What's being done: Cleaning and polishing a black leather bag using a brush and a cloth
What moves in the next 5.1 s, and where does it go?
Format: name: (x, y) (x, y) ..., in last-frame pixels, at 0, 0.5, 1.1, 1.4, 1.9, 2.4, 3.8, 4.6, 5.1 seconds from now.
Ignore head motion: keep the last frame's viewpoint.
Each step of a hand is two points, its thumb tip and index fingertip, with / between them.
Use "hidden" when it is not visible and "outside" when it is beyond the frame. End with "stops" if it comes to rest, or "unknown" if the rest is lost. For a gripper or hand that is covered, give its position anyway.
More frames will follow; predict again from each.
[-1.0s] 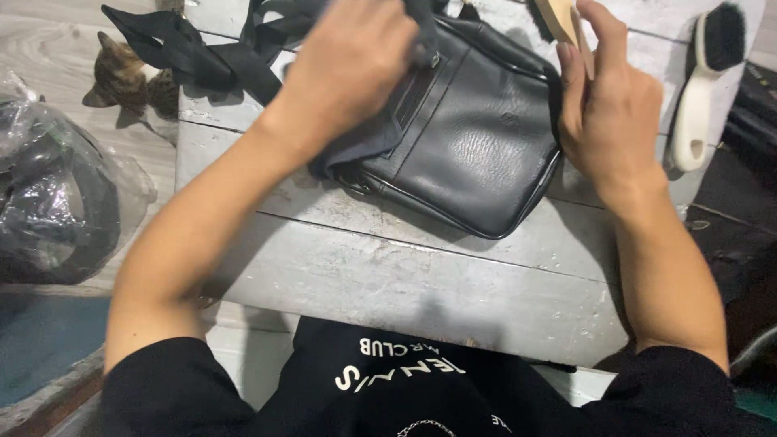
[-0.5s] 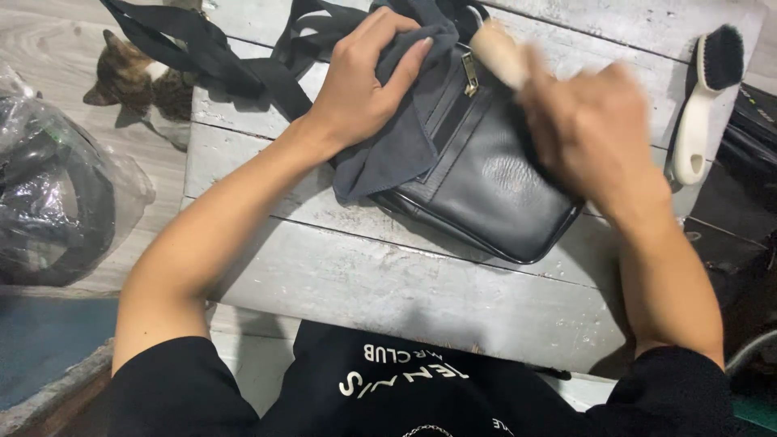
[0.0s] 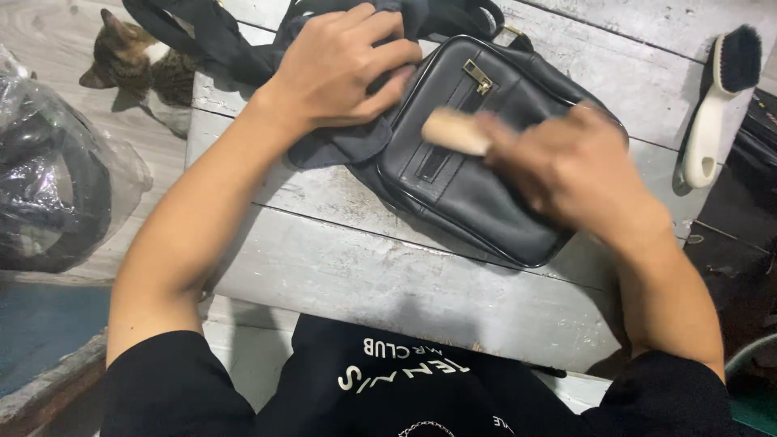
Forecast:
wooden-handled brush: (483, 141) (529, 77) (456, 163) (440, 190) (518, 101) (473, 196) (458, 207) (464, 149) (472, 136)
left hand: (407, 72)/(411, 56) (424, 75)/(416, 59) (422, 78)/(413, 65) (424, 76)/(413, 67) (428, 81)/(415, 65) (427, 78)/(415, 62) (428, 79)/(417, 62) (427, 80)/(416, 65) (423, 75)/(413, 62)
right hand: (498, 152)/(483, 112) (524, 106)/(519, 68) (474, 163)/(457, 130) (473, 185)/(444, 158) (515, 135)/(513, 89) (516, 195)/(482, 157) (482, 215)/(464, 179) (472, 164)/(459, 125) (478, 154)/(474, 111)

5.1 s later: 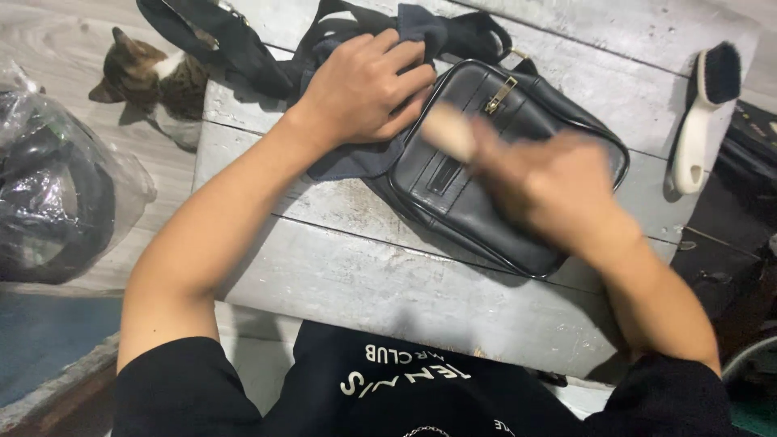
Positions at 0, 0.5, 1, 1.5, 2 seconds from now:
wooden-handled brush: (474, 146) (537, 79) (530, 76) (524, 74) (502, 100)
dark grey cloth: (364, 109) (421, 124) (427, 107) (429, 111) (375, 84)
black leather bag: (505, 168) (495, 164) (489, 164) (484, 165) (492, 166)
left hand: (428, 89)/(418, 77) (448, 126)/(453, 115) (459, 122)/(453, 111) (478, 114)/(474, 113) (425, 60)/(407, 66)
right hand: (479, 163)/(475, 122) (540, 106)/(544, 65) (531, 103)/(547, 58) (524, 103)/(541, 59) (504, 125)/(510, 85)

